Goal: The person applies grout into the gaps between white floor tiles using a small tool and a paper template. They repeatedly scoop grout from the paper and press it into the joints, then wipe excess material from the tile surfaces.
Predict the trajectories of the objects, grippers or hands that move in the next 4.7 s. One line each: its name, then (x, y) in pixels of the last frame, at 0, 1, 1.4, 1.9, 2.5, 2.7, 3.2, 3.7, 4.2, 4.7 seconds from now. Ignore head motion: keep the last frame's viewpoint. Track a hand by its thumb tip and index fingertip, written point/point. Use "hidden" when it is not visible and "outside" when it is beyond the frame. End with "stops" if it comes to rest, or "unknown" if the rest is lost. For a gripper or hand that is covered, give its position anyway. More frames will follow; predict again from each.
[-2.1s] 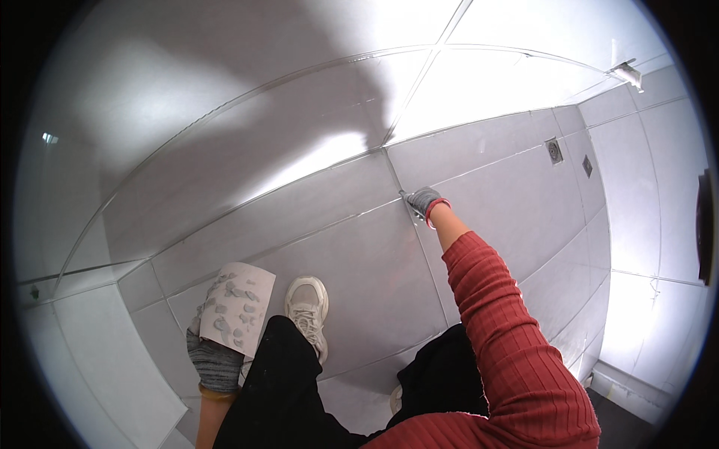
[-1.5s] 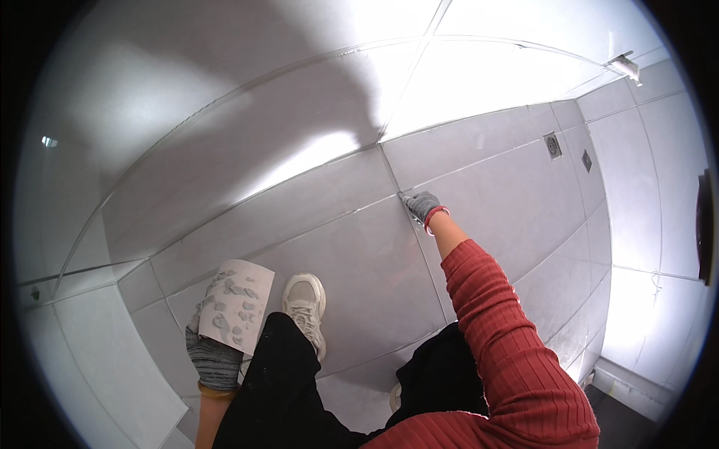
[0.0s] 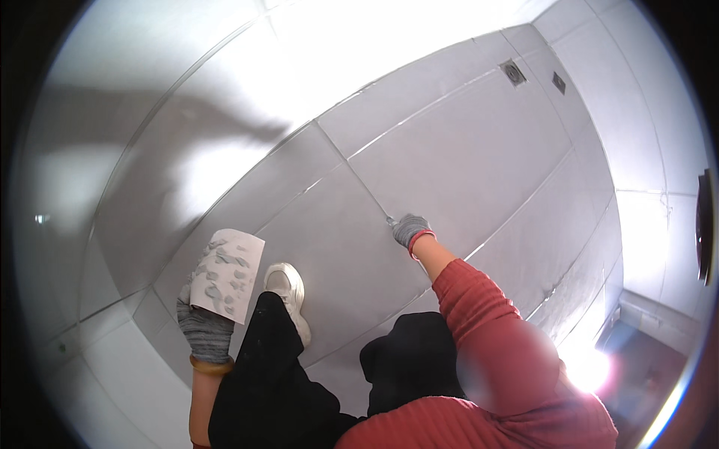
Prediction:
grout-smeared white paper sheet: (226, 274) (343, 305) (490, 314) (519, 390) (553, 385) (554, 380) (570, 380) (556, 383) (558, 380) (552, 372)
small metal grout scraper: (391, 221) (454, 322) (471, 348) (467, 362) (485, 381) (498, 386) (517, 392) (562, 383) (551, 400) (531, 401)
left hand: (189, 286)/(201, 269) (278, 313)/(312, 275) (500, 310)/(507, 288) (550, 417)/(548, 376) (585, 392)/(574, 363) (586, 382)/(572, 357) (594, 381)/(583, 361) (563, 386)/(562, 365) (552, 392)/(554, 379) (542, 384)/(544, 371)
right hand: (390, 221)/(404, 231) (454, 326)/(455, 326) (472, 350)/(473, 353) (469, 370)/(466, 366) (488, 389)/(484, 386) (501, 393)/(497, 391) (519, 397)/(516, 396) (564, 387)/(550, 393) (552, 404)/(535, 413) (536, 405)/(519, 410)

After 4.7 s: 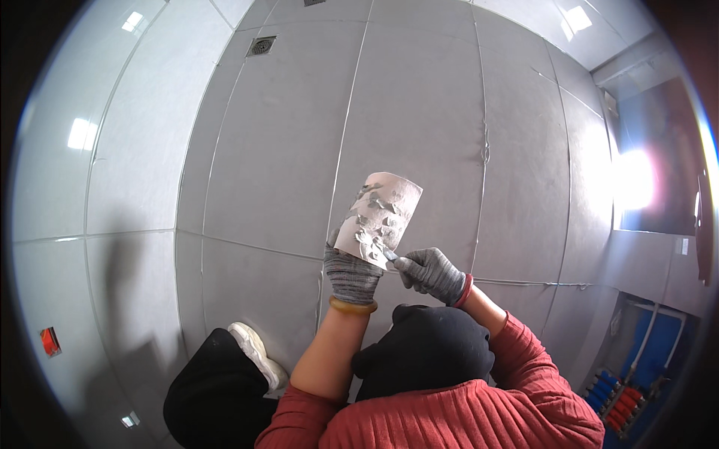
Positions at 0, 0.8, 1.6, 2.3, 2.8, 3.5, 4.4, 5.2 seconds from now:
grout-smeared white paper sheet: (380, 218) (249, 197) (99, 159) (128, 181) (134, 174) (137, 166) (141, 185) (225, 229)
small metal grout scraper: (394, 259) hidden (226, 283) hidden hidden hidden hidden (223, 272)
left hand: (362, 232)/(364, 221) (257, 211)/(267, 194) (80, 146)/(85, 147) (114, 167)/(127, 161) (125, 165)/(138, 163) (128, 157)/(142, 154) (133, 175)/(135, 161) (215, 241)/(220, 238)
right hand: (399, 260)/(400, 278) (277, 229)/(276, 217) (225, 282)/(231, 293) (240, 252)/(239, 262) (242, 251)/(240, 261) (244, 257)/(248, 268) (231, 337)/(229, 340) (219, 262)/(223, 278)

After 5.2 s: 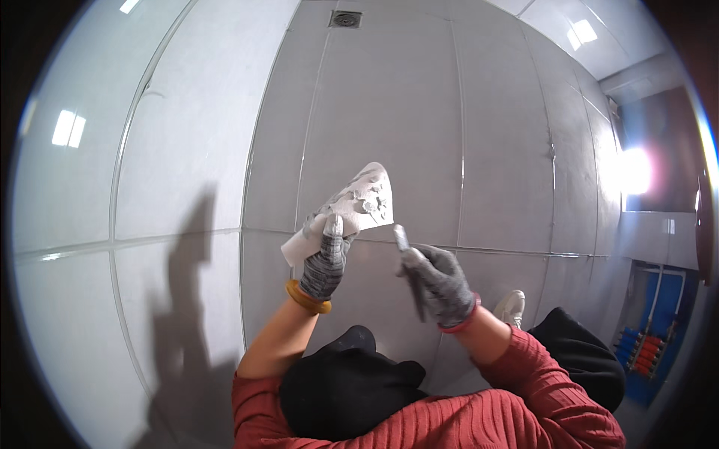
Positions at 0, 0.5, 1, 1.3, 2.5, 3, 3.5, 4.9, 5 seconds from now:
grout-smeared white paper sheet: (352, 208) (357, 214) (322, 258) (341, 306) (336, 300) (338, 302) (340, 304) (317, 240) (316, 236)
small metal grout scraper: (409, 265) (367, 277) (416, 223) (331, 213) (311, 225) (318, 195) (345, 113) (337, 290) (334, 288)
left hand: (339, 226)/(338, 221) (337, 239)/(349, 224) (329, 292)/(330, 276) (332, 323)/(339, 312) (331, 322)/(339, 301) (332, 323)/(339, 303) (330, 331)/(336, 317) (299, 283)/(345, 283) (301, 282)/(342, 279)
right hand: (409, 252)/(400, 274) (357, 250)/(351, 269) (413, 229)/(424, 229) (335, 211)/(345, 202) (324, 215)/(324, 211) (329, 184)/(327, 179) (347, 106)/(345, 101) (337, 287)/(349, 316) (336, 288)/(351, 317)

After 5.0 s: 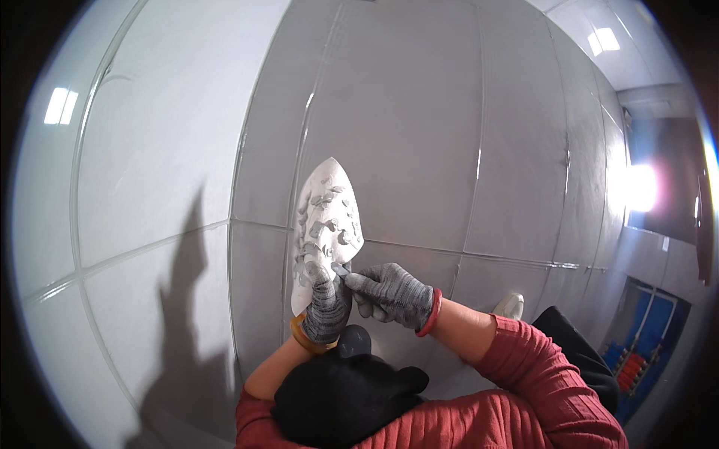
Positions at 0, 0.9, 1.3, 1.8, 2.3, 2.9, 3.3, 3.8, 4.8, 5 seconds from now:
grout-smeared white paper sheet: (328, 222) (328, 226) (326, 226) (325, 226) (331, 229) (321, 231) (318, 232) (310, 235) (306, 251) (306, 254)
small metal grout scraper: (344, 274) (463, 246) (461, 245) (468, 221) (463, 241) (460, 243) (459, 244) (466, 219) stops
left hand: (314, 268)/(349, 261) (297, 277)/(311, 228) unknown
right hand: (346, 274)/(357, 300) (480, 241)/(478, 239) (477, 240)/(476, 238) (485, 222)/(484, 220) (479, 239)/(479, 238) (478, 243)/(477, 242) (473, 244)/(472, 242) (479, 221)/(480, 217) (481, 214)/(481, 209) (481, 213)/(480, 208)

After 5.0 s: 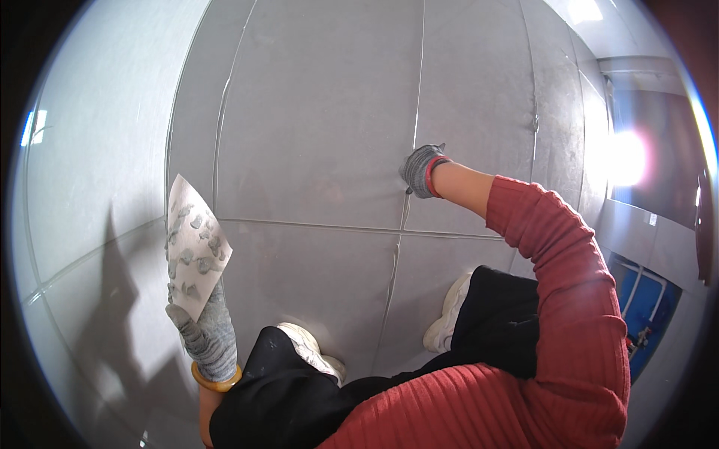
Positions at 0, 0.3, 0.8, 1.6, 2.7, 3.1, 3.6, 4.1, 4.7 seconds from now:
grout-smeared white paper sheet: (195, 248) (197, 250) (198, 255) (199, 262) (219, 240) (270, 144) (318, 128) (317, 138) (270, 53)
small metal grout scraper: (409, 191) (410, 191) (410, 189) (414, 156) (412, 23) (399, 24) (335, 146) (352, 181) hidden
right hand: (424, 187)/(424, 181) (420, 188)/(422, 179) (422, 186)/(425, 180) (422, 157)/(425, 146) (411, 21)/(414, 20) (407, 39)/(406, 44) (350, 143)/(362, 187) (369, 178)/(395, 215) (394, 109)/(398, 85)

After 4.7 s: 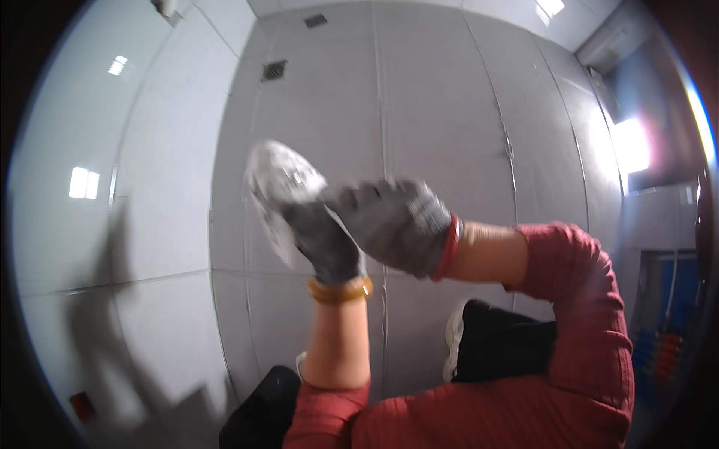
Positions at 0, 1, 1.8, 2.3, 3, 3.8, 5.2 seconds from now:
grout-smeared white paper sheet: (282, 185) (157, 137) (172, 138) (167, 129) (224, 149) (297, 177) (286, 202)
small metal grout scraper: hidden (395, 287) (395, 286) (397, 289) (397, 358) (313, 254) (518, 270)
left hand: (290, 200)/(287, 175) (207, 106)/(214, 83) (229, 102)/(240, 79) (234, 106)/(227, 92) (249, 108)/(264, 85) (258, 191)/(310, 167) (211, 214)/(260, 193)
right hand: (352, 216)/(352, 201) (398, 287)/(395, 291) (396, 284)/(393, 292) (398, 286)/(397, 295) (393, 358)/(397, 365) (313, 235)/(307, 252) (518, 271)/(517, 282)

